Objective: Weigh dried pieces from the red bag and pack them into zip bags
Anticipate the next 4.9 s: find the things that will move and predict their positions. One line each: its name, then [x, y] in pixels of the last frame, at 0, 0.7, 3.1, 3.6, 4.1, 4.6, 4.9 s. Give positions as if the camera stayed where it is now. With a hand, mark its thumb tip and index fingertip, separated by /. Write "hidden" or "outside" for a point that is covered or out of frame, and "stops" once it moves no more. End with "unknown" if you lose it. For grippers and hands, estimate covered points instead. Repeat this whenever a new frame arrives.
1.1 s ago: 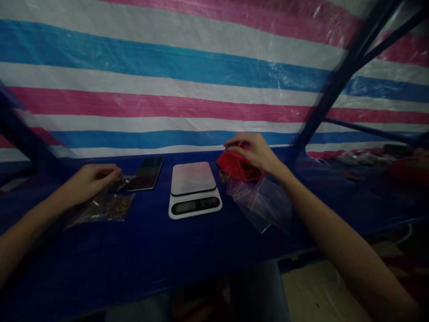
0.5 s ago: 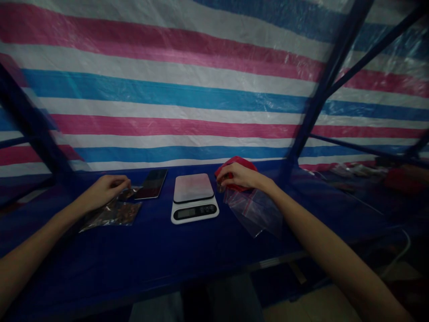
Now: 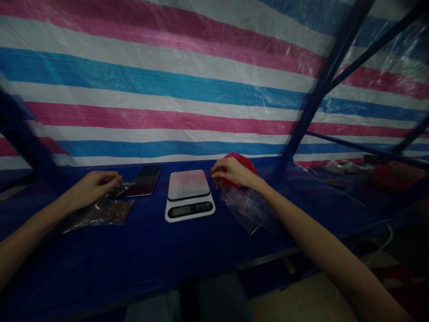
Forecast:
right hand: [212, 175]/[212, 175] [228, 187]/[229, 188] [227, 172]/[220, 181] [226, 194]/[216, 206] [222, 200]/[215, 211] [231, 182]/[222, 191] [225, 196]/[211, 207]

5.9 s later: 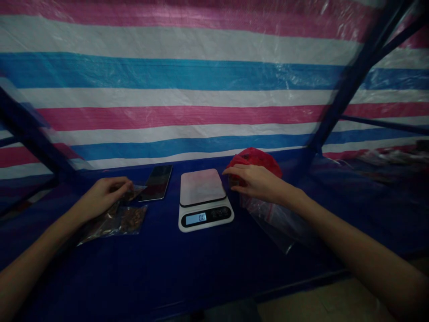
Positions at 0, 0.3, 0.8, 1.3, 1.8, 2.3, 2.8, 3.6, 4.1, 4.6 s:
small clear plastic cup: [233, 181] [234, 182] [229, 170] [211, 180] stops
clear zip bag: hidden hidden hidden hidden hidden [205, 203] [195, 187] [181, 180] [175, 176] [172, 180]
left hand: [135, 184]/[133, 192] [135, 184]/[133, 193] [136, 184]/[132, 193] [132, 180]/[131, 187] [143, 173]/[151, 183] [209, 197]/[235, 185] [195, 180]/[206, 173] [191, 195]/[205, 187] [177, 178]/[178, 168] [175, 178]/[178, 173]
right hand: [233, 185]/[223, 174] [232, 192]/[221, 176] [223, 181]/[218, 165] [248, 182]/[238, 181] [274, 202]/[275, 206] [223, 200]/[222, 204] [202, 188]/[186, 187] [196, 213]/[180, 212] [262, 151]/[254, 157] [240, 166]/[236, 168]

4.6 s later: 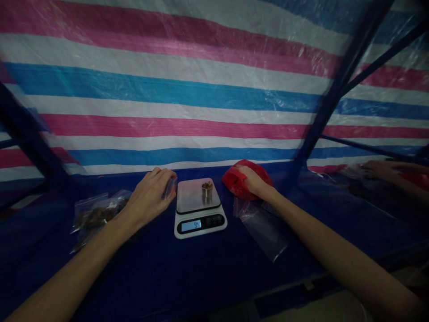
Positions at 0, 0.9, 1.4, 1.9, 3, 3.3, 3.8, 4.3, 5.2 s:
right hand: [234, 176]/[230, 178] [207, 175]/[205, 173] [205, 181]/[204, 177] [215, 173]/[207, 173] [204, 177]/[199, 178] [205, 170]/[200, 177] [199, 183]/[197, 183] [196, 185]/[195, 184] [255, 186]/[257, 184]

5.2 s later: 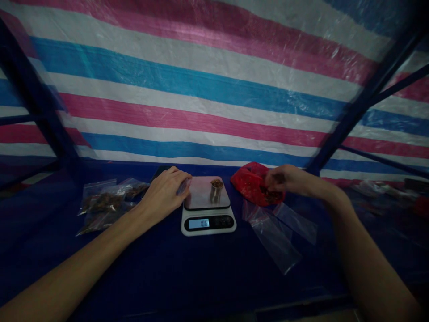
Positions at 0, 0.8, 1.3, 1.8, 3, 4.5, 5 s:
small clear plastic cup: [217, 188] [217, 185] [202, 186] [190, 182] [233, 172] [228, 182] [228, 182]
clear zip bag: [184, 186] [187, 186] [190, 187] [191, 193] [175, 183] [211, 202] [207, 213]
left hand: [187, 185]/[192, 180] [188, 187]/[193, 184] [190, 190]/[192, 186] [194, 191]/[195, 186] [187, 164]/[183, 174] [205, 182]/[202, 194] [211, 188]/[207, 199]
right hand: [269, 190]/[270, 189] [214, 193]/[215, 181] [196, 197]/[201, 176] [199, 190]/[177, 180] [230, 173]/[227, 166] [223, 183]/[223, 197] [218, 188]/[215, 203]

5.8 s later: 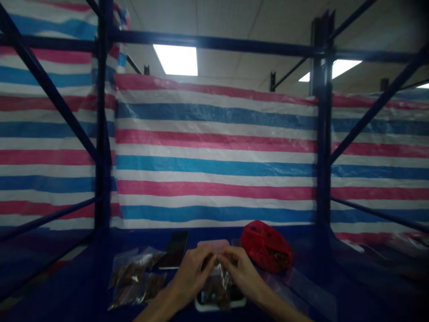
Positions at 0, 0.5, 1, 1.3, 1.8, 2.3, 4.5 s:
clear zip bag: [218, 285] [212, 264] [207, 245] [157, 230] [137, 259] hidden hidden

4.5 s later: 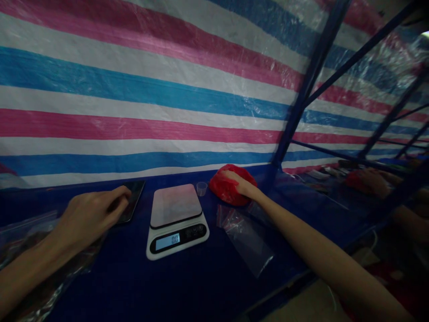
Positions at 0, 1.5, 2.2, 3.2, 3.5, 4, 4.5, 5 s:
left hand: [126, 197]/[128, 199] [131, 201]/[135, 202] [133, 202]/[134, 204] [131, 201]/[134, 205] [127, 200]/[131, 204] stops
right hand: [222, 183]/[214, 177] [198, 179]/[195, 174] [198, 181]/[196, 181] [216, 208]/[213, 212] [211, 183]/[209, 186] [181, 180]/[179, 182] [208, 176]/[206, 176] unknown

